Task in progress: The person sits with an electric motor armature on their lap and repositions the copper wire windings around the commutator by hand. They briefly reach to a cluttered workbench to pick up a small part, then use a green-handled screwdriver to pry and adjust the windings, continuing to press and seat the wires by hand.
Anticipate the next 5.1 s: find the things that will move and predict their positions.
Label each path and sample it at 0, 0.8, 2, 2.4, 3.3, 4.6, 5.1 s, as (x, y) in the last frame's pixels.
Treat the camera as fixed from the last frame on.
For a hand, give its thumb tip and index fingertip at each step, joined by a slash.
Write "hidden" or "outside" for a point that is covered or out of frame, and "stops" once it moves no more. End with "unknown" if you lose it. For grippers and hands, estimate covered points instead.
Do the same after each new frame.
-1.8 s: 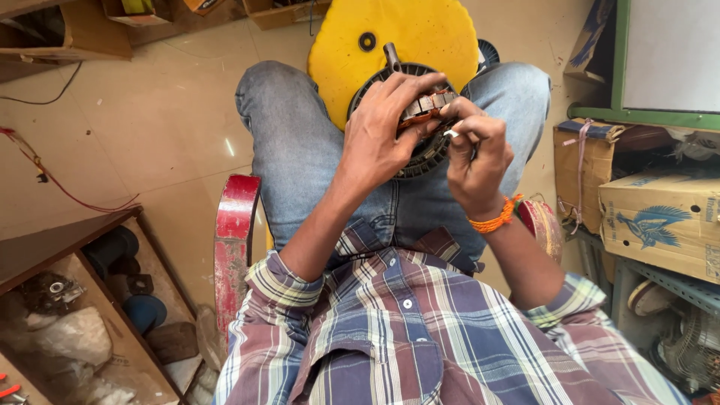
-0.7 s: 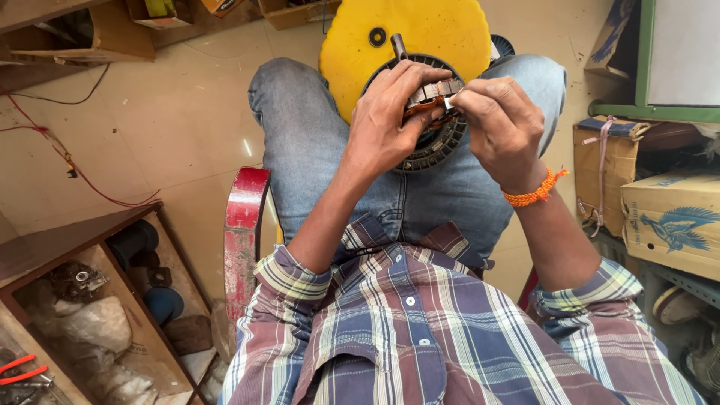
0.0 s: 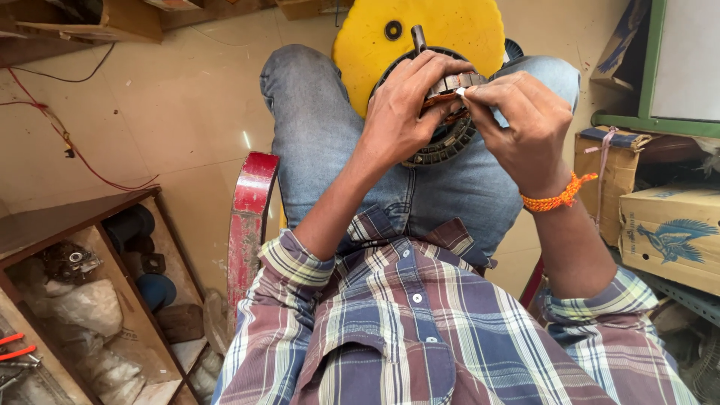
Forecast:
motor armature with copper windings: (446, 88) (439, 96) (453, 93) (459, 93) (460, 89) (441, 98) (431, 96)
small white insulation strip: (460, 91) (457, 99) (483, 94) (494, 94) (491, 87) (531, 81) (467, 95)
left hand: (449, 104)/(463, 67) (448, 105)/(453, 69) (473, 103)/(472, 71) (483, 105)/(478, 69) (480, 99)/(472, 49) (462, 117)/(480, 82) (423, 114)/(442, 98)
right hand: (467, 96)/(476, 95) (464, 102)/(472, 97) (490, 103)/(485, 96) (497, 97)/(498, 99) (497, 89)/(502, 89) (533, 84)/(541, 78) (474, 92)/(482, 89)

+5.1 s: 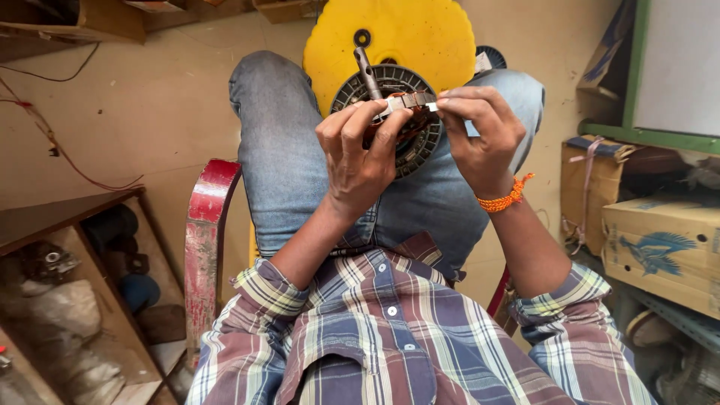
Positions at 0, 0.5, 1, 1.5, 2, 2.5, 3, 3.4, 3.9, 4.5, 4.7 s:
motor armature with copper windings: (396, 107) (392, 109) (401, 109) (403, 109) (401, 109) (408, 108) (413, 115) (407, 112) (410, 106) stops
small white insulation strip: (432, 107) (420, 115) (422, 112) (425, 112) (424, 111) (446, 106) (461, 111) (473, 115) (462, 105) (450, 107) (450, 99)
left hand: (389, 125)/(405, 110) (382, 126)/(402, 113) (394, 131)/(411, 114) (401, 132)/(419, 115) (400, 132)/(419, 117) (423, 135)/(410, 80) (440, 125)/(441, 78) (419, 131)/(405, 74) (425, 123)/(416, 75) (429, 116)/(427, 82) (432, 116)/(429, 80)
right hand: (440, 104)/(446, 102) (424, 110)/(433, 108) (427, 114)/(434, 112) (431, 113)/(434, 113) (438, 121)/(431, 113) (452, 105)/(455, 103) (478, 116)/(476, 110) (475, 109)/(489, 108) (465, 102)/(472, 98) (455, 99)/(460, 99) (456, 99)/(461, 91)

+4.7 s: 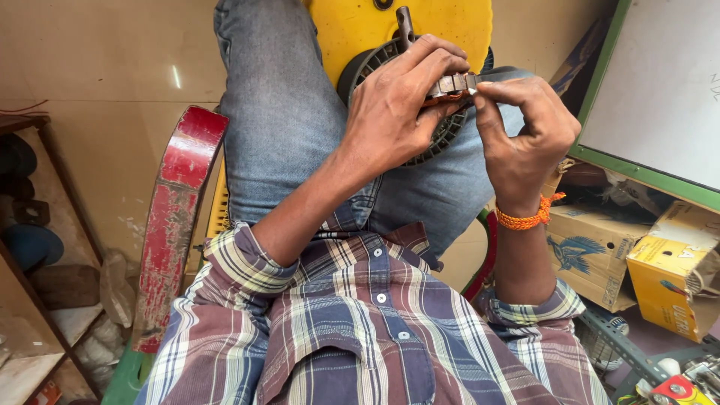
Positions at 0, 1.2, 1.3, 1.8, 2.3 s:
motor armature with copper windings: (433, 88) (425, 86) (421, 85) (418, 82) (435, 81)
small white insulation strip: (472, 91) (457, 90) (447, 92) (444, 87) (468, 86)
left hand: (451, 105)/(461, 67) (420, 104)/(444, 91) (413, 104)/(439, 94) (407, 102)/(437, 93) (460, 96)/(459, 49)
right hand: (477, 92)/(487, 86) (462, 93)/(472, 88) (454, 95)/(464, 93) (450, 102)/(450, 92) (477, 93)/(478, 89)

